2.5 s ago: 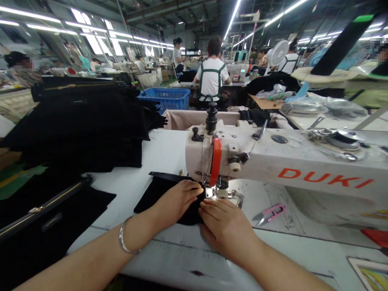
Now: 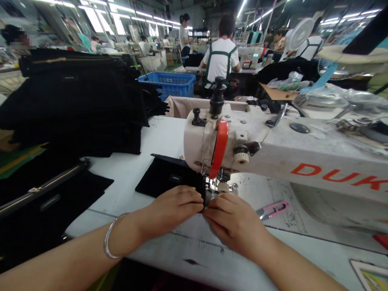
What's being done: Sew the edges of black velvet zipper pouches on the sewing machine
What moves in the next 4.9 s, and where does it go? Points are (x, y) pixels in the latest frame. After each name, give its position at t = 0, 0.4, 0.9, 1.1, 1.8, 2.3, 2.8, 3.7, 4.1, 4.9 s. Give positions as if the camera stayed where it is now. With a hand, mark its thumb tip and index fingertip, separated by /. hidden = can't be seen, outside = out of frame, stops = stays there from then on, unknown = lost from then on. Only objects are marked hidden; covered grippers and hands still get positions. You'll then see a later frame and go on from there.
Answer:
black velvet zipper pouch: (172, 181) (171, 180) (171, 170) (170, 164) (171, 160) (165, 230) (174, 237) (176, 213) (177, 210) (181, 176)
left hand: (195, 210)/(205, 209) (197, 210)/(203, 209) (198, 197)/(204, 198) (200, 190)/(204, 190) (200, 179)/(203, 179) (186, 193)/(203, 188) (192, 199)/(206, 194) (182, 270)/(194, 264) (182, 268)/(196, 265) (193, 208)/(201, 206)
right hand: (210, 217)/(202, 216) (211, 218)/(203, 217) (209, 213)/(201, 200) (210, 211)/(202, 196) (210, 209)/(202, 197) (212, 209)/(200, 198) (216, 214)/(201, 202) (202, 282)/(193, 279) (202, 272)/(193, 265) (207, 227)/(197, 213)

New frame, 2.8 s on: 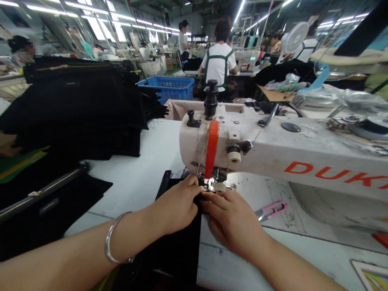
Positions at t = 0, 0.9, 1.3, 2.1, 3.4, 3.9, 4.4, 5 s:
black velvet zipper pouch: (173, 238) (175, 214) (175, 210) (180, 177) (178, 157) (173, 176) (165, 202) (164, 204)
left hand: (190, 200)/(205, 195) (180, 272)/(193, 266) (180, 270)/(194, 266) (192, 209)/(200, 207) (200, 177)/(204, 180) unknown
right hand: (215, 215)/(200, 203) (200, 283)/(191, 281) (200, 273)/(192, 266) (206, 228)/(196, 214) (208, 209)/(199, 196) unknown

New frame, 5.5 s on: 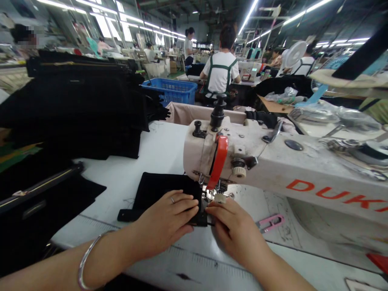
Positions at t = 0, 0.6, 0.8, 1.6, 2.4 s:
black velvet zipper pouch: (164, 194) (166, 185) (168, 176) (173, 165) (168, 173)
left hand: (194, 229)/(202, 213) (198, 213)/(202, 212) (199, 203)/(202, 203) (191, 195)/(196, 195) (197, 193)/(200, 195)
right hand: (217, 220)/(201, 211) (214, 221)/(201, 205) (215, 217)/(203, 206) (217, 199)/(222, 205) (210, 205)/(202, 199)

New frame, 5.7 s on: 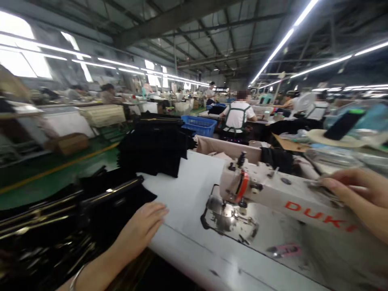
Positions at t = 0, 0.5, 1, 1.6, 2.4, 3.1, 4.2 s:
black velvet zipper pouch: (116, 212) (118, 208) (124, 215) (181, 290) (187, 290) (195, 205) (196, 207)
left hand: (159, 221)/(166, 212) (125, 185)/(121, 185) (127, 192)/(127, 190) (187, 253)/(192, 237) (190, 251)/(191, 249) unknown

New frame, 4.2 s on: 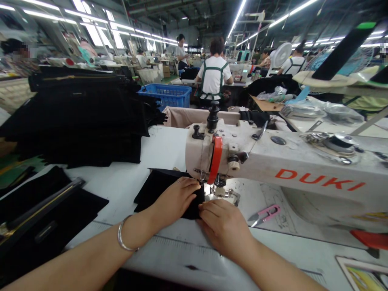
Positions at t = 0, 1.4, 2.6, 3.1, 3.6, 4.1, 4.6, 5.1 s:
black velvet zipper pouch: (168, 194) (169, 193) (171, 184) (170, 169) (170, 167) (177, 238) (178, 236) (180, 221)
left hand: (195, 195)/(203, 189) (193, 217)/(205, 210) (194, 212)/(202, 210) (199, 191)/(202, 192) (197, 184)/(200, 185) (189, 199)/(203, 198) (201, 210)/(205, 203) (191, 266)/(203, 257)
right hand: (201, 219)/(198, 221) (204, 228)/(199, 229) (207, 223)/(200, 215) (208, 218)/(201, 202) (208, 217)/(200, 202) (208, 218)/(195, 206) (213, 225)/(200, 217) (213, 286)/(202, 281)

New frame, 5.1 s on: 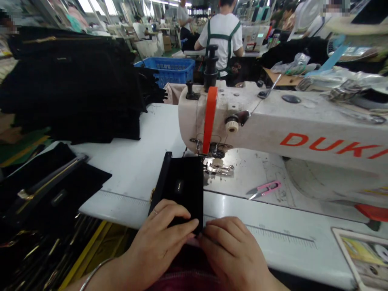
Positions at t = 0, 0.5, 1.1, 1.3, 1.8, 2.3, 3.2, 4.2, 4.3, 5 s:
black velvet zipper pouch: (178, 192) (179, 193) (179, 192) (179, 193) (176, 186) (181, 167) (179, 141) (161, 176) (161, 175) (168, 185)
left hand: (188, 228)/(199, 221) (189, 239)/(200, 237) (191, 237)/(200, 239) (190, 238)/(202, 237) (183, 234)/(195, 232) (190, 202)/(196, 203) (199, 163)/(202, 165) (194, 178)/(200, 174) (194, 179)/(200, 173) (199, 208)/(206, 195)
right hand: (207, 244)/(197, 240) (205, 247)/(198, 245) (211, 249)/(202, 247) (213, 246)/(202, 243) (199, 236)/(192, 231) (204, 214)/(195, 207) (208, 185)/(201, 172) (209, 185)/(203, 175) (209, 186)/(202, 176) (215, 195)/(203, 192)

